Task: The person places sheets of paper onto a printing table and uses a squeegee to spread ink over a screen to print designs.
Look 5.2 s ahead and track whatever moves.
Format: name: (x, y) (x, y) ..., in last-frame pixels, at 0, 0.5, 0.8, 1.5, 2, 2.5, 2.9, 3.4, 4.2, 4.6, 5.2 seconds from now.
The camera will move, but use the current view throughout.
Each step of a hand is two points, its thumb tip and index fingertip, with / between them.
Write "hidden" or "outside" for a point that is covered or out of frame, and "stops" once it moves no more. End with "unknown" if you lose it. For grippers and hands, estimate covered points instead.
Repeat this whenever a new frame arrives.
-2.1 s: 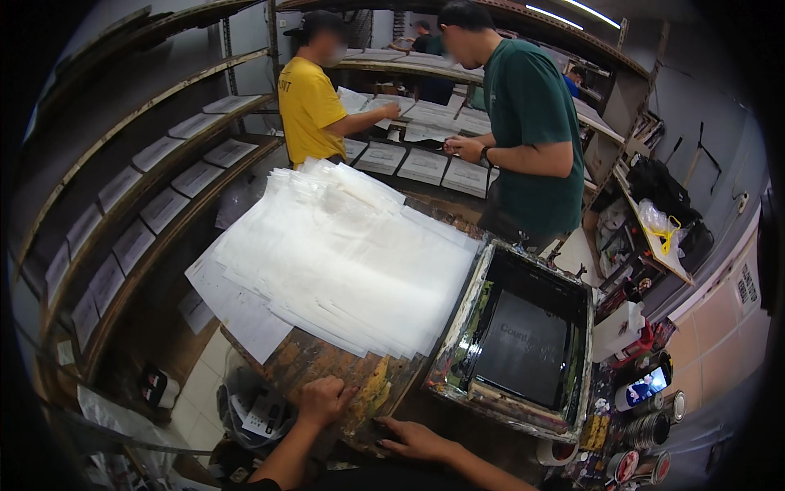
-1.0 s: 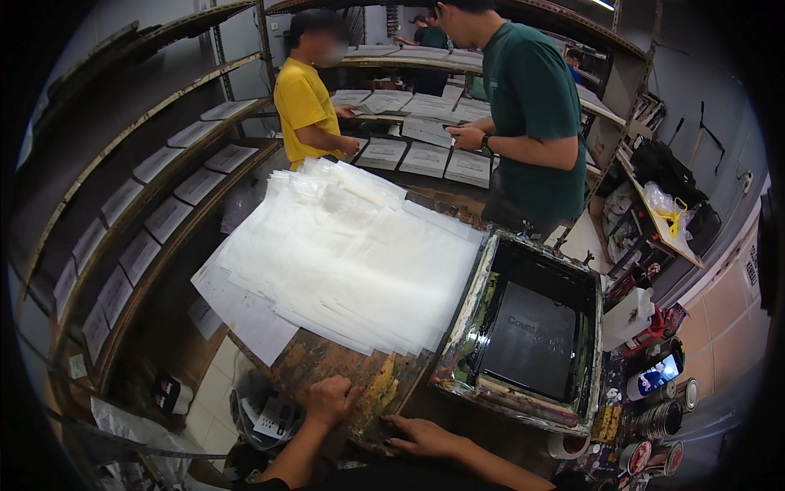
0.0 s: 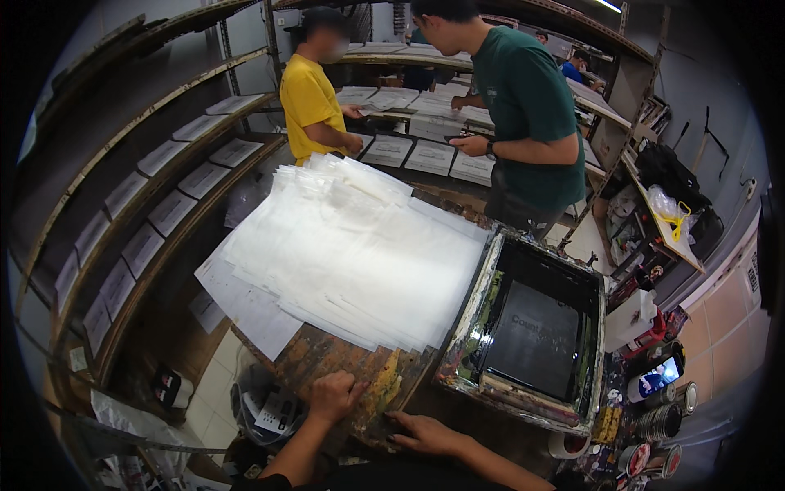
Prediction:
right hand: (391, 439)/(387, 413) (390, 438)/(386, 411) (391, 438)/(387, 412) (391, 438)/(388, 414) (390, 440)/(387, 413) (398, 440)/(393, 413) (406, 437)/(398, 412) (403, 440)/(398, 415) (435, 453)/(437, 437) (430, 453)/(436, 434) (430, 447)/(434, 431)

